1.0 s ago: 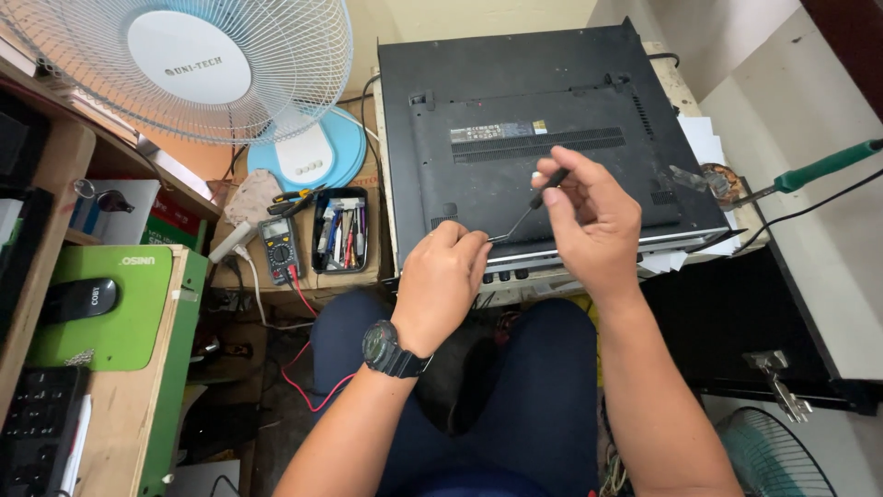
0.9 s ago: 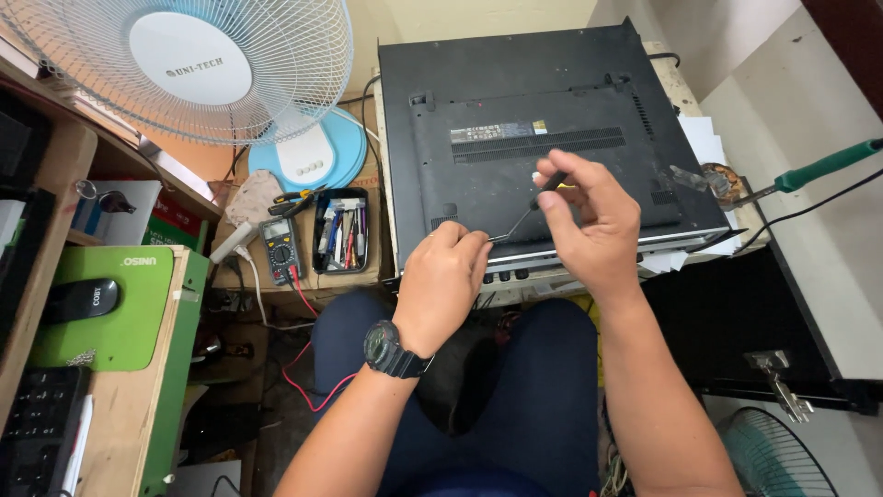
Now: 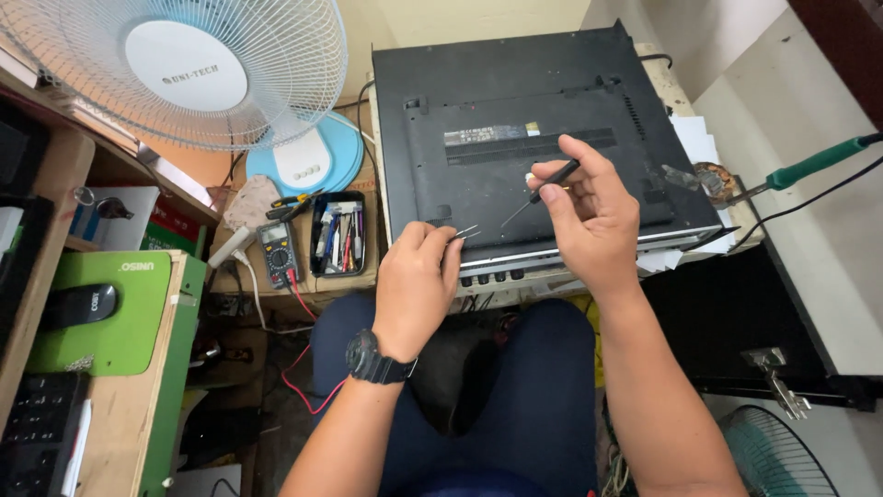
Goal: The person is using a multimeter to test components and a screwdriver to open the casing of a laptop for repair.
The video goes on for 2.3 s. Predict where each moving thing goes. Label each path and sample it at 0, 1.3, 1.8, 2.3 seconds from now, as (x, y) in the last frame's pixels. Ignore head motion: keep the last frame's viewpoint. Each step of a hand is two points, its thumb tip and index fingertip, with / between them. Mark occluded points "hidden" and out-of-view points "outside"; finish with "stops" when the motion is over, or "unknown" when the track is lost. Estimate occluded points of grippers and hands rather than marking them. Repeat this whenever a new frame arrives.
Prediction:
metal tweezers: (461, 233) (431, 260) (305, 326) (68, 460)
left hand: (455, 240)/(453, 233) (422, 266)/(422, 257) (302, 333)/(303, 325) (70, 469)/(62, 460)
right hand: (548, 185)/(564, 141) (501, 256)/(496, 255) (444, 268)/(443, 270) (116, 366)/(123, 358)

